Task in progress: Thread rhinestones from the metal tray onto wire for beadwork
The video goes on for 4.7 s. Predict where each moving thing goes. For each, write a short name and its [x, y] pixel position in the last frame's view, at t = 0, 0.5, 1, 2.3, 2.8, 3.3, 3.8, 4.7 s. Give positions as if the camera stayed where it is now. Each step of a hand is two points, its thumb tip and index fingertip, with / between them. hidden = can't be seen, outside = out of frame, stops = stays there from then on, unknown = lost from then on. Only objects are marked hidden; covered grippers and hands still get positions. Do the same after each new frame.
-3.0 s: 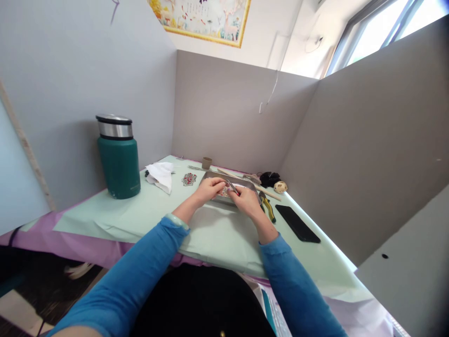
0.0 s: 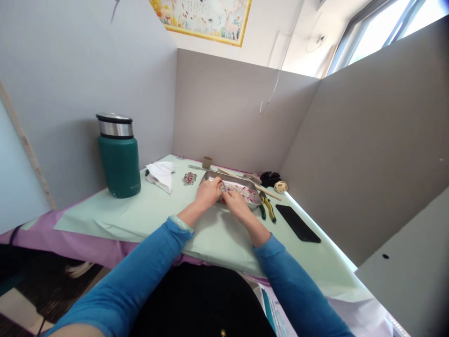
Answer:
right hand: [224, 193]/[223, 202] [224, 193]/[224, 201] [228, 193]/[227, 201] [228, 192]/[226, 200] [225, 191]/[228, 199] [225, 193]/[224, 200] [232, 191]/[232, 196] [231, 192]/[232, 197]

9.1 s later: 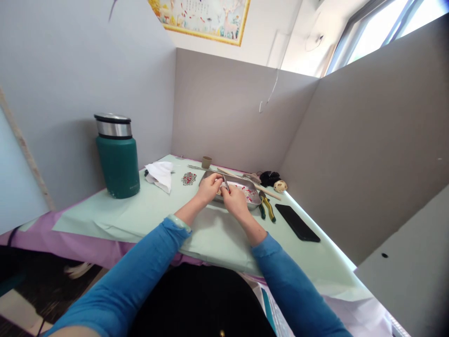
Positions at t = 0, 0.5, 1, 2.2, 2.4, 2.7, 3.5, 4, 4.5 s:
right hand: [223, 187]/[221, 195] [227, 192]/[228, 193] [228, 189]/[228, 195] [225, 191]/[229, 201] [225, 190]/[229, 200] [223, 189]/[227, 199] [225, 184]/[225, 194] [219, 187]/[221, 196] [226, 190]/[229, 191]

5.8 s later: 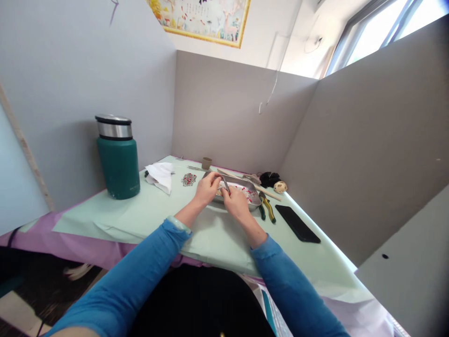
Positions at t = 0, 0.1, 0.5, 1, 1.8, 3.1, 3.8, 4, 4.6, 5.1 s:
left hand: [220, 179]/[222, 178] [220, 179]/[222, 179] [219, 178]/[222, 178] [221, 175]/[220, 180] [223, 176]/[219, 182] [222, 182]/[222, 189] [223, 183]/[222, 190] [224, 182]/[223, 188] stops

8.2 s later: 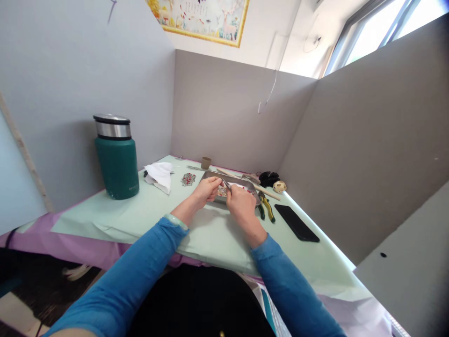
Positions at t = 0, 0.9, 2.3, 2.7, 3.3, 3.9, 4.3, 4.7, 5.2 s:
right hand: [228, 190]/[231, 193] [224, 188]/[222, 197] [224, 189]/[224, 198] [224, 189]/[226, 200] [225, 191]/[226, 193] [225, 188]/[224, 195] [226, 189]/[223, 195] [227, 192]/[228, 200] [228, 193]/[232, 201]

